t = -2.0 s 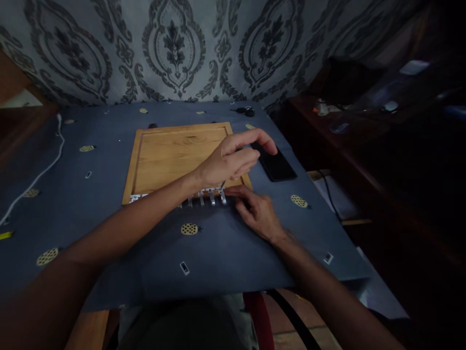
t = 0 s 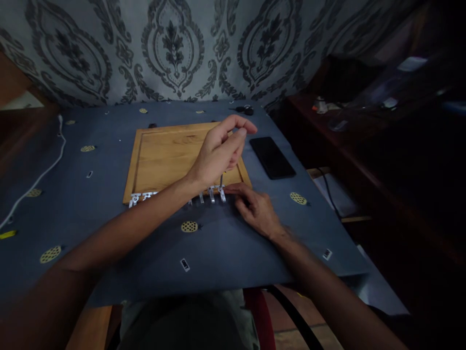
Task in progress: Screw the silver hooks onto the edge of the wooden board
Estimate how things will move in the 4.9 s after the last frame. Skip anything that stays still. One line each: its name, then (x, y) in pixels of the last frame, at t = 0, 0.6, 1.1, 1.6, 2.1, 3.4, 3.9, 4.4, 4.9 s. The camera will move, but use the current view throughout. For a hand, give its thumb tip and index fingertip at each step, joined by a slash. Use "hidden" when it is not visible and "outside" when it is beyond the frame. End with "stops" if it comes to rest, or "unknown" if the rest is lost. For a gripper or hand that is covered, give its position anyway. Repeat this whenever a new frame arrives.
left hand: (250, 124)/(253, 133) (250, 125)/(254, 136) (247, 121)/(251, 137) (277, 134)/(268, 148) (271, 123)/(263, 142) (253, 104)/(247, 132) (252, 116)/(248, 140) (255, 119)/(250, 141) (253, 124)/(247, 134)

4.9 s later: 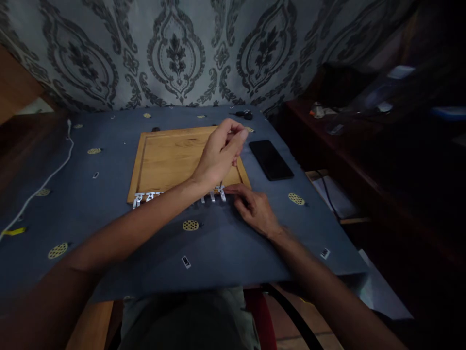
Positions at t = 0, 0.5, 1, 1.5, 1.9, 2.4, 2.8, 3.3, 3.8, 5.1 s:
yellow-handled screwdriver: (222, 183) (222, 182) (222, 180) (226, 174) (200, 175) (167, 186) (212, 179) hidden hidden hidden
left hand: (250, 128)/(244, 137) (263, 121)/(256, 142) (281, 125)/(261, 151) (280, 113)/(258, 146) (242, 86)/(222, 137) (184, 114)/(182, 157) (245, 98)/(232, 139) (253, 113)/(242, 144) (250, 121)/(246, 145) (279, 130)/(263, 145)
right hand: (235, 199)/(220, 191) (235, 199)/(220, 193) (235, 198)/(220, 192) (235, 198)/(220, 190) (236, 198)/(221, 191) (224, 201)/(223, 192) stops

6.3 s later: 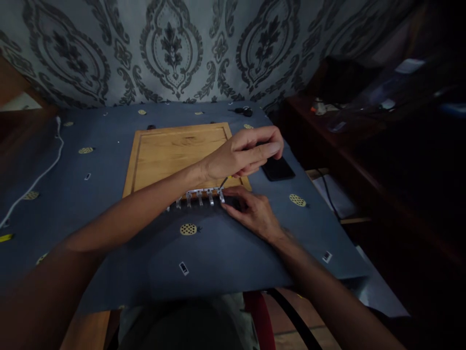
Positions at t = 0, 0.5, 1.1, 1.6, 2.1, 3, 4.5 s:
yellow-handled screwdriver: (225, 181) (217, 176) (219, 179) hidden hidden (222, 180) (194, 173)
left hand: (305, 143)/(274, 158) (265, 107)/(248, 134) (247, 121)/(242, 137) (255, 137)/(256, 142) (260, 131)/(255, 141) (268, 141)/(263, 149) (215, 118)/(219, 126)

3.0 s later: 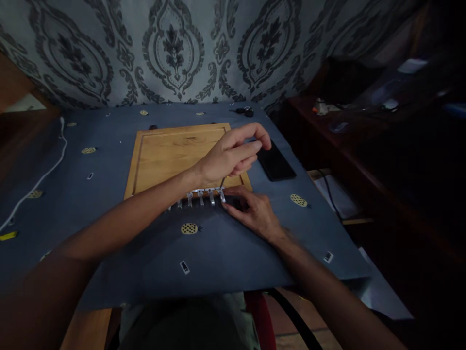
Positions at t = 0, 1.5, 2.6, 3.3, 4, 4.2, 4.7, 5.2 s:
yellow-handled screwdriver: (224, 180) (196, 172) (117, 168) (170, 156) stops
left hand: (270, 141)/(264, 149) (217, 118)/(221, 125) (128, 160)/(127, 157) (161, 142)/(159, 134) (125, 152)/(120, 145) (109, 149)/(111, 147) (116, 152)/(110, 145) (126, 156)/(135, 158)
right hand: (223, 203)/(222, 194) (223, 202)/(222, 194) (225, 198)/(223, 194) (225, 197)/(224, 195) (227, 198)/(222, 194) (229, 198)/(222, 194) (230, 195)/(225, 192) (231, 194)/(229, 191)

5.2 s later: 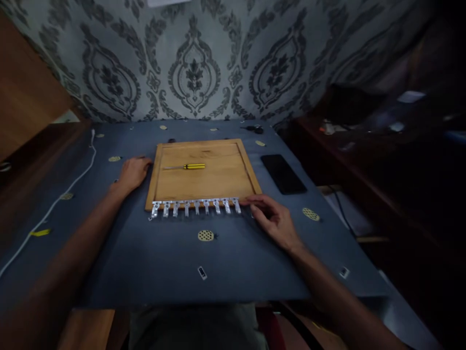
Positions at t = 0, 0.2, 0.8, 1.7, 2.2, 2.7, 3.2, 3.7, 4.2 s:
small silver screw: hidden hidden (247, 254) (262, 255) hidden hidden hidden hidden hidden
left hand: (147, 164)/(154, 166) (143, 165)/(148, 167) (250, 252)/(231, 243) (260, 251)/(239, 243) (253, 229)/(245, 239) (236, 231)/(239, 235) (243, 242)/(246, 249) (239, 250)/(246, 253) (230, 257)/(246, 253)
right hand: (247, 204)/(244, 201) (251, 203)/(249, 202) (236, 253)/(231, 244) (252, 254)/(246, 252) (257, 226)/(256, 235) (248, 216)/(246, 220) (252, 226)/(245, 231) (245, 204)/(244, 203) (235, 201)/(235, 196)

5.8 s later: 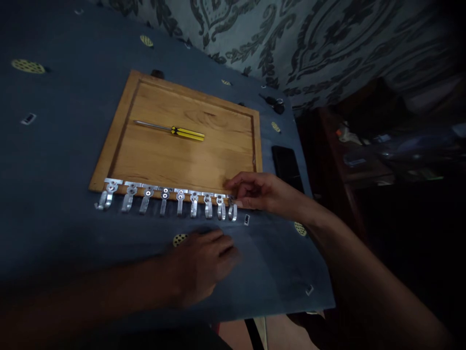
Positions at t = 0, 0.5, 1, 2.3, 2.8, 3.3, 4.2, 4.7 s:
left hand: (214, 261)/(228, 264) (216, 260)/(227, 264) (243, 207)/(245, 213) (238, 202)/(238, 209) (240, 201)/(239, 209) (239, 201)/(241, 209) (236, 199)/(242, 203) (243, 197)/(242, 203)
right hand: (231, 204)/(226, 191) (234, 196)/(231, 191) (232, 223)/(238, 223) (236, 216)/(232, 223) (238, 215)/(233, 224) (237, 217)/(229, 223) (232, 217)/(228, 221) (233, 218)/(228, 224)

